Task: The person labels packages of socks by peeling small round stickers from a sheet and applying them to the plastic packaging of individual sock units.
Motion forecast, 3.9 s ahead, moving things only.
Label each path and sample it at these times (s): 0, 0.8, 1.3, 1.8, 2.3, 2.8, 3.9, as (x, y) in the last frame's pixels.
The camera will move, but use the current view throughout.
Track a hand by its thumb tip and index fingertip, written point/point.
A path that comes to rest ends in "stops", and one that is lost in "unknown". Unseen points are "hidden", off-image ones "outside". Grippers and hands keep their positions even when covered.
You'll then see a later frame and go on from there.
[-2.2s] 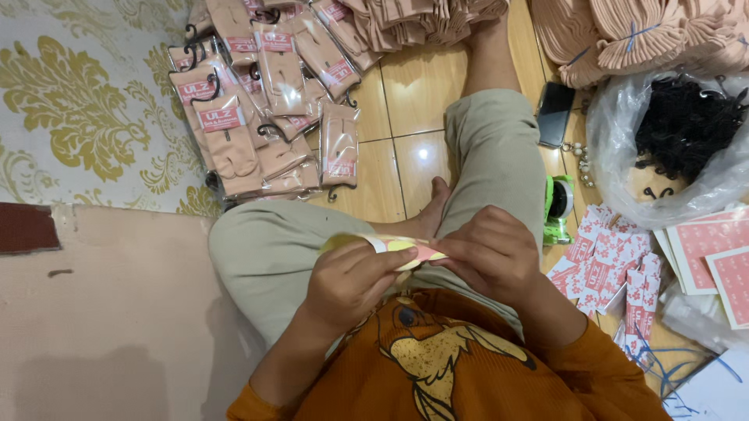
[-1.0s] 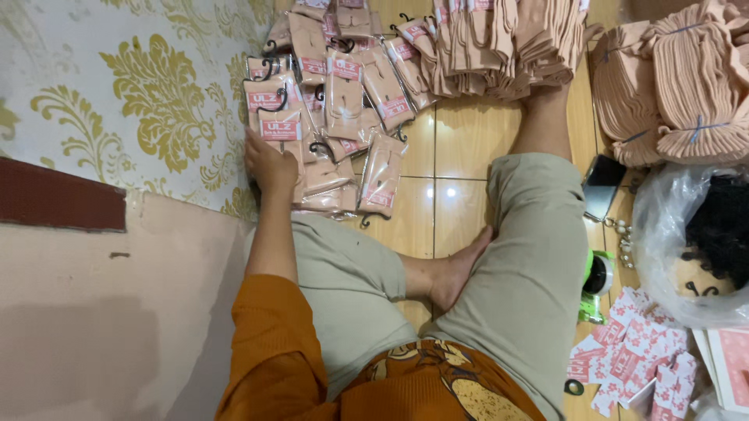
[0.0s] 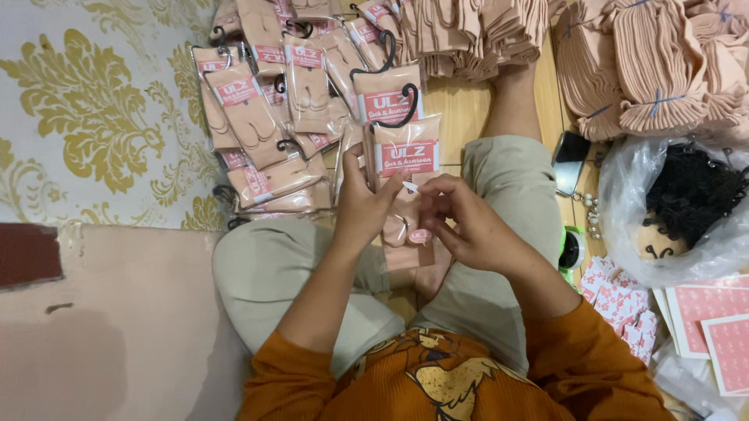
pink sticker sheet: (728, 354) (728, 354) (728, 354) (728, 354) outside (537, 261) (518, 326)
bagged pair of beige socks: (408, 193) (447, 145) (459, 149) stops
bagged pair of beige socks: (387, 111) (355, 137) (428, 156) (463, 121) stops
left hand: (404, 172)/(369, 145) (345, 137)/(346, 151) (413, 159)/(408, 143) (435, 132)/(412, 107) (427, 179)/(422, 160) (502, 225)/(490, 196) (494, 315)/(497, 265)
right hand: (427, 222)/(421, 187) (445, 164)/(473, 146) (434, 186)/(435, 169) (583, 234)/(601, 229) (689, 332)/(702, 339) (512, 316)/(512, 310) (617, 299)/(619, 301)

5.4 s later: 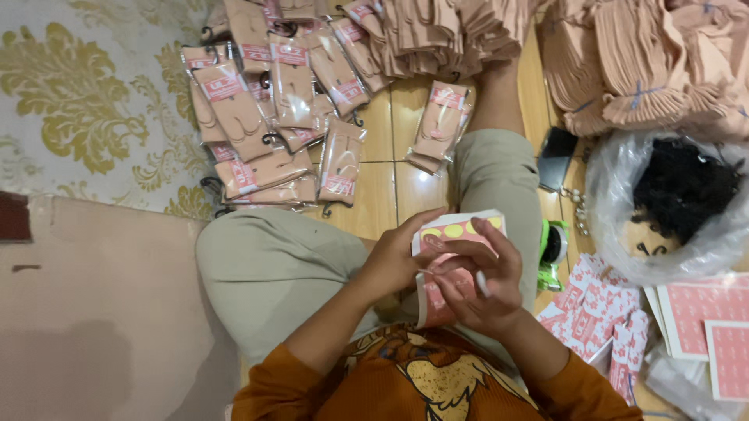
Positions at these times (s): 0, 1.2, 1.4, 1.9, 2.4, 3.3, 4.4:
pink sticker sheet: (456, 267) (405, 237) stops
bagged pair of beige socks: (342, 161) (392, 144) (399, 144) (447, 110) (445, 83) hidden hidden
bagged pair of beige socks: (291, 80) (291, 80) (291, 80) (291, 80) (378, 89) (465, 76) (455, 69)
bagged pair of beige socks: (335, 70) (335, 70) (335, 70) (335, 70) (335, 70) (335, 70) (411, 125)
left hand: (435, 257)/(442, 208) (379, 153)/(368, 135) (383, 148)/(372, 129) (376, 104)/(357, 78) (375, 113)/(345, 95) (447, 114)/(434, 108) (412, 108)/(397, 94)
right hand: (438, 274)/(481, 289) (401, 169)/(421, 137) (405, 171)/(426, 148) (449, 134)/(510, 88) (420, 122)/(444, 98) (465, 120)/(501, 103) (431, 146)/(450, 88)

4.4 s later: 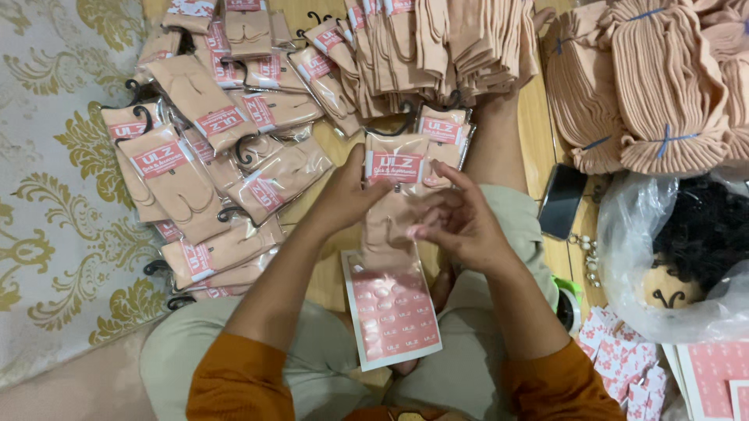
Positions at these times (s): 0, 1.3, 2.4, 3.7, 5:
pink sticker sheet: (392, 308) (392, 308) (392, 308) outside (359, 285)
bagged pair of beige socks: (394, 199) (442, 161) hidden hidden hidden
bagged pair of beige socks: (325, 88) (320, 102) (433, 163) stops
left hand: (394, 184)/(375, 161) (333, 109)/(312, 106) (384, 213)/(351, 193) outside (290, 190)/(289, 193)
right hand: (420, 229)/(440, 162) (456, 178)/(462, 173) (427, 265)/(437, 250) outside (368, 285)/(370, 252)

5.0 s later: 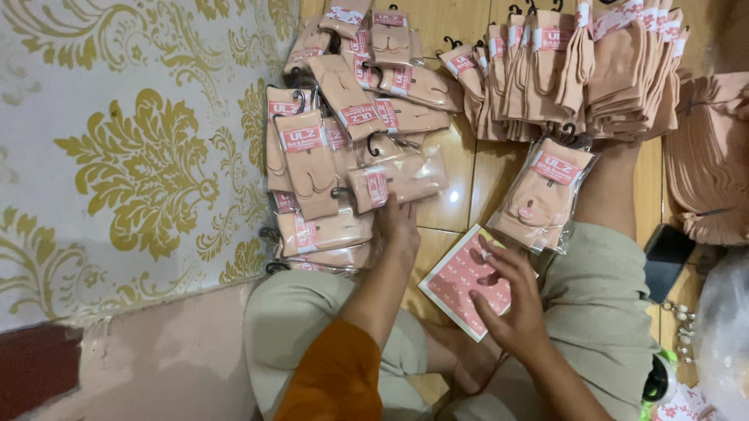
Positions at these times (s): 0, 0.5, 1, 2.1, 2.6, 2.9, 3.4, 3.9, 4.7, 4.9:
bagged pair of beige socks: (398, 178) (418, 244) (405, 216) (296, 174) (220, 210) (241, 186) (299, 177) (298, 167) (270, 184) (308, 184)
bagged pair of beige socks: (325, 230) (325, 230) (325, 230) (359, 179) (296, 187) (330, 244) hidden hidden (341, 206) hidden
bagged pair of beige socks: hidden hidden hidden hidden (337, 159) (369, 169) (367, 202) (372, 193) (445, 123) (546, 190)
left hand: (390, 188)/(383, 191) (401, 226)/(386, 212) (389, 233)/(364, 209) (356, 212)/(324, 183) (321, 224)/(272, 212) (313, 233)/(251, 215) (345, 201)/(347, 176) (351, 204)/(339, 190) (321, 209)/(313, 192) (366, 216)/(364, 189)
right hand: (472, 288)/(486, 256) (455, 251)/(447, 220) (432, 243)/(436, 225) (393, 208)/(389, 170) (347, 183)/(376, 129) (349, 182)/(371, 140) (375, 210)/(418, 142) (375, 228)/(378, 186) (441, 162)/(508, 97) (418, 227)/(465, 168)

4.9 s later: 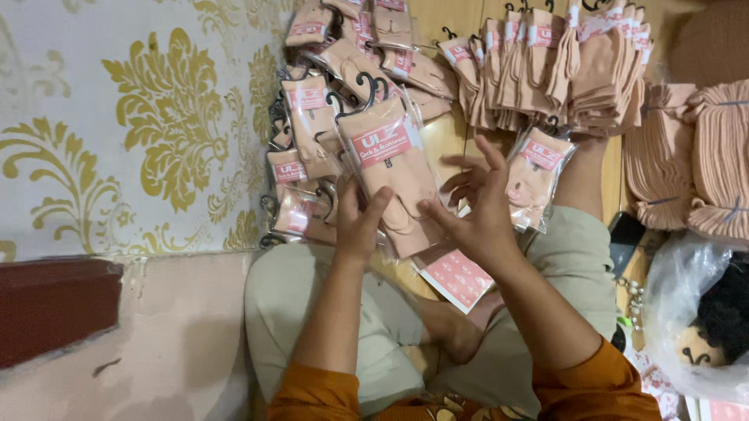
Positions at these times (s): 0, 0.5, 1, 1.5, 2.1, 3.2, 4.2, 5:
pink sticker sheet: (456, 276) (456, 276) (456, 276) (456, 276) (509, 352) (498, 386) (478, 351) (468, 273)
bagged pair of beige socks: (322, 154) (419, 156) (525, 141) (511, 172) (511, 172) (511, 172) (511, 172) hidden
bagged pair of beige socks: (392, 175) (465, 205) (556, 186) (585, 190) (576, 193) stops
bagged pair of beige socks: hidden (366, 215) (366, 215) (366, 215) (366, 215) (366, 215) (366, 215) (346, 205)
left hand: (381, 188)/(374, 164) (460, 223)/(445, 193) (541, 206)/(532, 171) (468, 202)/(467, 169) (493, 351)/(513, 309) (481, 339)/(467, 350) (460, 293)/(450, 303) (361, 211)/(338, 218)
right hand: (429, 201)/(478, 146) (478, 245)/(477, 230) (541, 223)/(576, 202) (556, 220)/(586, 208) (553, 368)/(581, 316) (603, 359)/(597, 361) (488, 316)/(543, 312) (490, 305)/(532, 267)

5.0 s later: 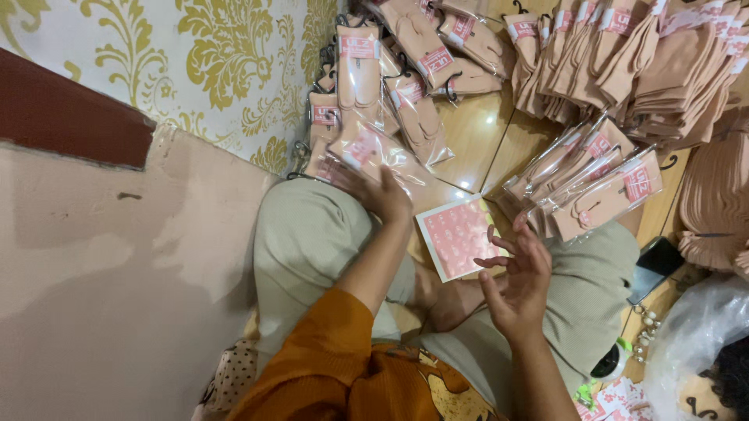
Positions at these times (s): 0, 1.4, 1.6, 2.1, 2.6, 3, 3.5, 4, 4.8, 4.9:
bagged pair of beige socks: (374, 158) (497, 212) (507, 211) (599, 203) (629, 182) (629, 182) hidden hidden hidden hidden
bagged pair of beige socks: (331, 170) (456, 201) (463, 198) (509, 203) (567, 176) (598, 183) (621, 194) (665, 179) hidden hidden
bagged pair of beige socks: hidden hidden hidden hidden (553, 119) (566, 137) (549, 166) (597, 204) (635, 193) (635, 193)
bagged pair of beige socks: (418, 117) (418, 117) (418, 117) (418, 117) (418, 117) (418, 117) (418, 117) (418, 117) (476, 175) (524, 183)
left hand: (388, 168)/(365, 171) (475, 226)/(432, 166) (488, 226)/(441, 170) (494, 197)/(473, 151) (542, 171)/(543, 129) (563, 190)/(558, 146) (538, 159)/(546, 123) (590, 194)/(612, 166) (468, 183)/(458, 174) (496, 203)/(495, 195)
right hand: (479, 271)/(527, 239) (542, 250)/(576, 241) (527, 260)/(574, 253) (601, 216)/(711, 238) (556, 220)/(592, 207) (560, 222)/(613, 218) (591, 216)/(667, 210) (562, 239)/(596, 228) (560, 232)/(569, 222) (556, 238)/(569, 215)

